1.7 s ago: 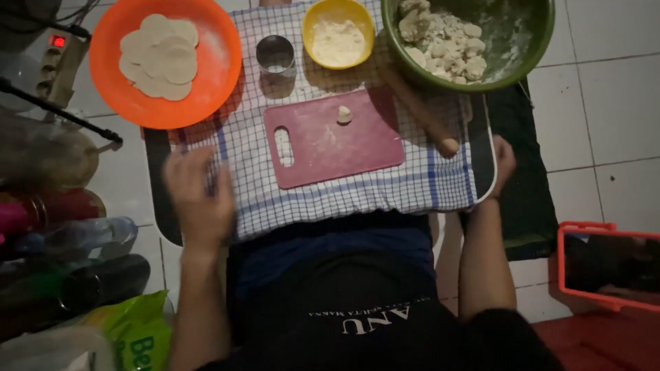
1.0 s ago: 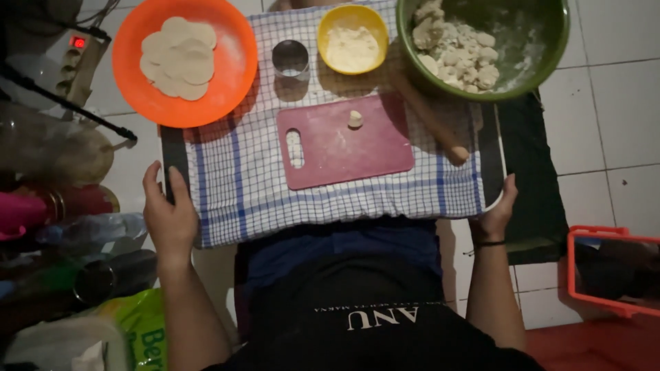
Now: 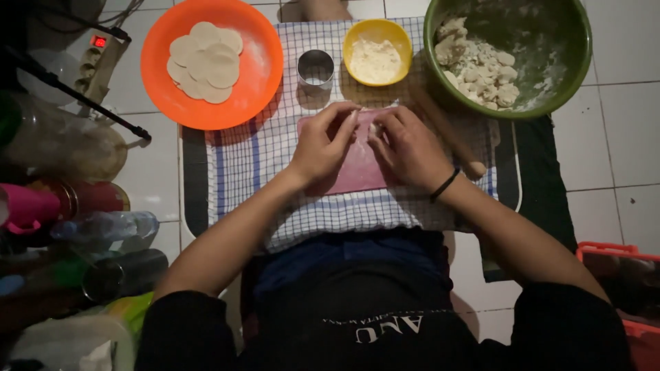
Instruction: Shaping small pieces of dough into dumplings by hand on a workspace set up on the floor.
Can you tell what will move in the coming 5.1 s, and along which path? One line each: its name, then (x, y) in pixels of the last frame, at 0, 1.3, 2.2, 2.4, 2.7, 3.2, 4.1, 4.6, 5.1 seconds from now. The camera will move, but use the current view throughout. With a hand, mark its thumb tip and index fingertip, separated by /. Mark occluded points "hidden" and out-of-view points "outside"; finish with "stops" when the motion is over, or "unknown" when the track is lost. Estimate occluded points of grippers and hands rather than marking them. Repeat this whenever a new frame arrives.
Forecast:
left hand: (357, 121)/(362, 111) (352, 112)/(361, 116) (455, 2)/outside (452, 4)/outside (453, 8)/outside (451, 14)/outside (183, 107)/(171, 93) (189, 106)/(170, 100) (186, 91)/(181, 83)
right hand: (370, 145)/(374, 124) (361, 138)/(359, 125) (473, 45)/(474, 37) (458, 46)/(472, 25) (464, 59)/(464, 40) (464, 82)/(445, 60) (239, 79)/(230, 72) (200, 86)/(193, 69) (190, 71)/(184, 73)

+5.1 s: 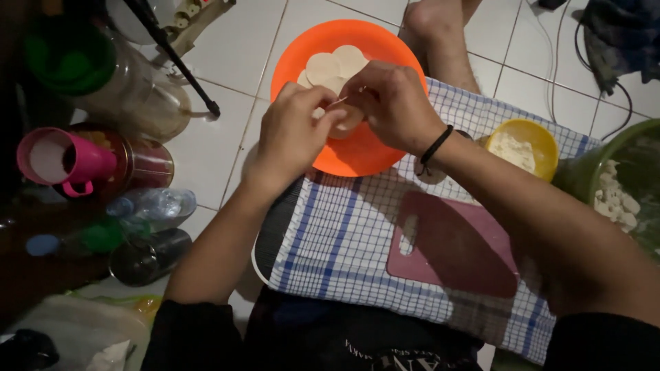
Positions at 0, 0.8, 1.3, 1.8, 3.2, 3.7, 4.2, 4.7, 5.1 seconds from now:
round dough wrapper: (336, 104) (312, 100) (306, 102) (368, 131) (508, 203) (582, 232) hidden hidden hidden
left hand: (337, 116)/(334, 105) (304, 93)/(307, 96) (302, 88)/(303, 96) (360, 117)/(368, 123) (515, 198)/(505, 202) (574, 225)/(594, 217) (608, 174)/(615, 163) (550, 203)/(549, 187) (548, 206)/(551, 186)
right hand: (354, 99)/(349, 100) (338, 126)/(340, 97) (341, 119)/(335, 107) (367, 137)/(384, 111) (510, 217)/(504, 209) (641, 211)/(638, 200) (597, 189)/(607, 173) (602, 185)/(600, 176) (597, 170)/(596, 158)

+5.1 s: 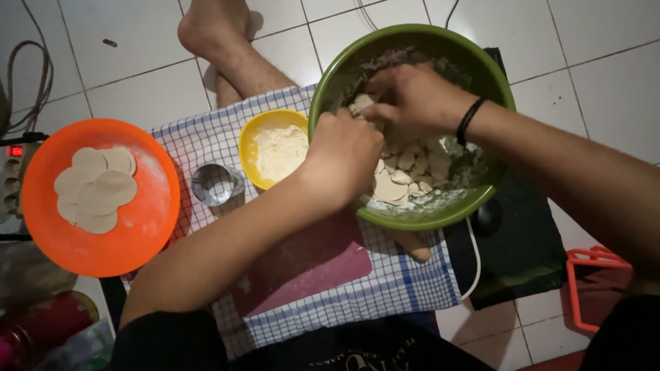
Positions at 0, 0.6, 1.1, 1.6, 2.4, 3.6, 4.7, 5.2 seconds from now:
round dough wrapper: hidden hidden hidden hidden hidden hidden (296, 258) (288, 245)
small crumbly lump of dough filling: hidden (372, 102) (365, 104) (364, 101) (362, 107) (367, 99) (298, 254) (290, 242)
left hand: (362, 168)/(353, 149) (356, 143)/(356, 135) (351, 148)/(348, 130) (360, 167)/(358, 134) (361, 154)/(362, 135) (358, 171)/(357, 130) (294, 251)/(299, 225) (277, 243)/(282, 233)
right hand: (371, 115)/(373, 100) (392, 101)/(370, 94) (378, 108)/(371, 96) (380, 104)/(373, 94) (376, 105)/(374, 97) (397, 91)/(389, 75) (301, 269)/(295, 278) (295, 239)/(287, 230)

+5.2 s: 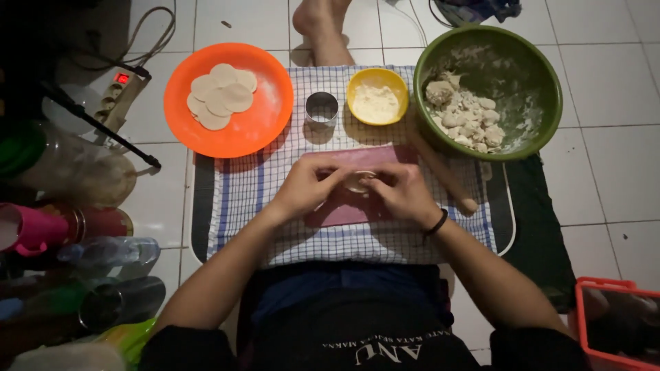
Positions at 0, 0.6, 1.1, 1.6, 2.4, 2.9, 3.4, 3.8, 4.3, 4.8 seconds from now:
round dough wrapper: (359, 182) (356, 168) (350, 163) (351, 165) (355, 158) (361, 152) (354, 158) (354, 157) (357, 172) (353, 151)
left hand: (356, 173)/(359, 170) (348, 162)/(343, 155) (343, 155)/(341, 154) (351, 168)/(346, 165) (350, 162)/(347, 159) (349, 159)/(350, 153) (353, 165)/(349, 157) (357, 167)/(356, 143) (354, 171)/(361, 153) (357, 158)/(355, 140)
right hand: (363, 182)/(360, 173) (351, 182)/(343, 165) (352, 169)/(345, 159) (356, 163)/(355, 162) (354, 166)/(348, 155) (358, 154)/(350, 147) (358, 155)/(347, 148) (358, 155)/(355, 143) (353, 160)/(357, 141) (361, 154)/(350, 137)

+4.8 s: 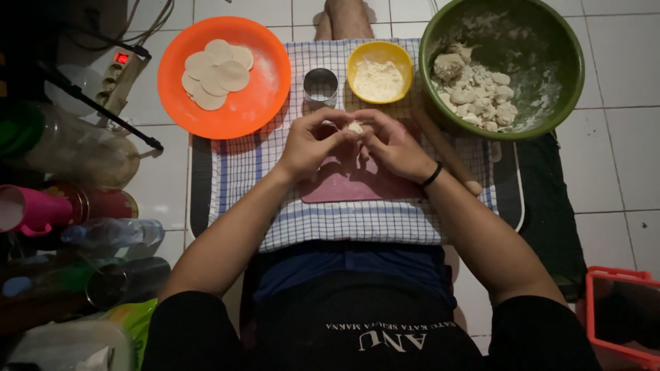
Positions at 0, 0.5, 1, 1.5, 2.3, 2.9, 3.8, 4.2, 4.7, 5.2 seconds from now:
round dough wrapper: (355, 129) (355, 136) (356, 133) (368, 137) (365, 132) (361, 136) (364, 128) (364, 127) (373, 136) (360, 140)
left hand: (359, 135)/(357, 116) (357, 144)/(359, 125) (358, 142)/(358, 122) (360, 148)/(359, 132) (358, 141)/(360, 121) (357, 143)/(354, 126) (356, 135)/(355, 129) (359, 139)/(352, 133) (369, 147)/(366, 109) (343, 116)/(357, 111)
right hand: (364, 132)/(352, 115) (360, 133)/(346, 114) (365, 129)/(351, 141) (360, 134)/(363, 152) (364, 134)/(361, 148) (359, 141)/(361, 159) (368, 130)/(361, 153) (372, 120)/(367, 140) (363, 148)/(358, 129) (358, 145)/(347, 138)

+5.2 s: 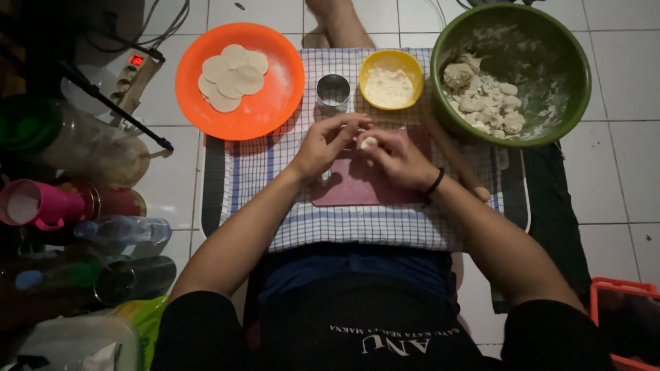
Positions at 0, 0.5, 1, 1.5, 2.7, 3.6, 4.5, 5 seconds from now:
right hand: (366, 148)/(355, 141) (366, 146)/(363, 143) (367, 142)/(356, 144) (365, 140)/(345, 140) (360, 150)/(353, 142) (357, 158)/(344, 151) (358, 150)/(347, 144) (359, 146)/(348, 135)

